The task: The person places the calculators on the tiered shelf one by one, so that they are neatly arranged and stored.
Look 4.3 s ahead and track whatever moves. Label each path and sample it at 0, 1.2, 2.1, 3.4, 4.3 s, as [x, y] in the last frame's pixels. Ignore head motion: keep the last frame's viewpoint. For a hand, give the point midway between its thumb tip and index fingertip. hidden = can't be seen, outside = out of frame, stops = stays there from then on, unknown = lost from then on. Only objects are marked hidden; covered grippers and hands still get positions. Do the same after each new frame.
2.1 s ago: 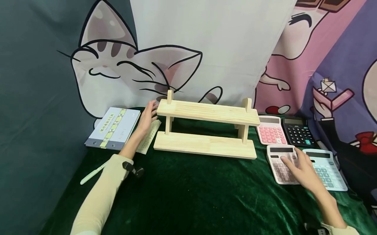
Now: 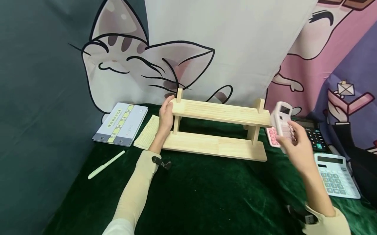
pale pink calculator: [284, 126] [210, 106] [210, 105] [195, 102] [195, 103]
right hand: [284, 128] [207, 107] [213, 111] [195, 112] [197, 111]

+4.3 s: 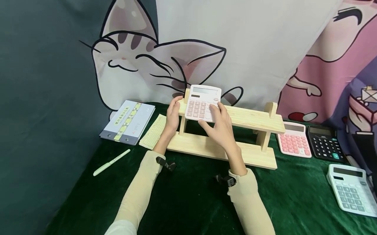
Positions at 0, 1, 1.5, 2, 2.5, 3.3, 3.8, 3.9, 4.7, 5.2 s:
light blue calculator: [353, 189] [353, 189] [353, 189] [353, 188] [353, 188] [328, 158] [299, 127] [297, 124] [260, 121] [260, 121]
right hand: [205, 113] [321, 150] [345, 168] [352, 191] [355, 194] [332, 160] [301, 130] [299, 128] [264, 123] [261, 123]

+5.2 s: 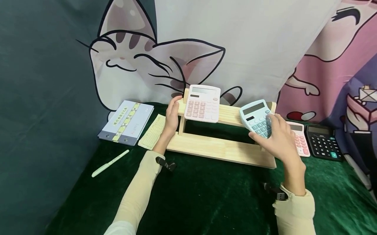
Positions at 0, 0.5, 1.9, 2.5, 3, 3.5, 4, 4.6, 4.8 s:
light blue calculator: [259, 121] [258, 120] [256, 114] stops
right hand: [260, 123] [259, 129] [249, 123] [250, 123] [294, 115] [306, 126] [299, 137] [293, 142] [293, 142]

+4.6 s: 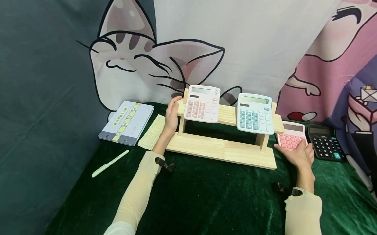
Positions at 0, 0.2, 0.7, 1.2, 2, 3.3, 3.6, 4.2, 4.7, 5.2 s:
pink calculator with bright pink keys: [292, 139] [292, 139] [292, 139] [294, 137] [301, 125] [277, 111] [263, 113] [235, 123] [215, 133] [196, 155]
right hand: [294, 142] [294, 142] [293, 143] [296, 140] [302, 129] [278, 117] [264, 121] [238, 131] [218, 141] [200, 161]

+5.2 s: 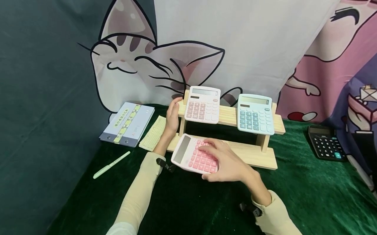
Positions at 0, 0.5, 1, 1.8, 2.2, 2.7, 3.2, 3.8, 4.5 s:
pink calculator with bright pink keys: [197, 155] [202, 147] [200, 145] [201, 145] [199, 143] [199, 143] stops
right hand: [201, 161] [202, 154] [202, 152] [202, 156] [201, 155] [205, 155] [202, 156] [202, 154] [263, 155]

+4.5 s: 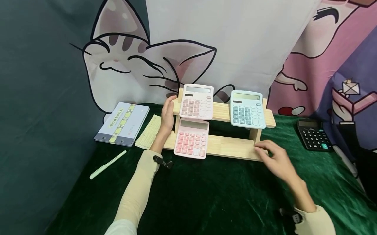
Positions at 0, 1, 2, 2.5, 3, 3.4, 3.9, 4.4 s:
right hand: [256, 148] [311, 135] [318, 144] [319, 145] [321, 143] [323, 144] [318, 144] [318, 144]

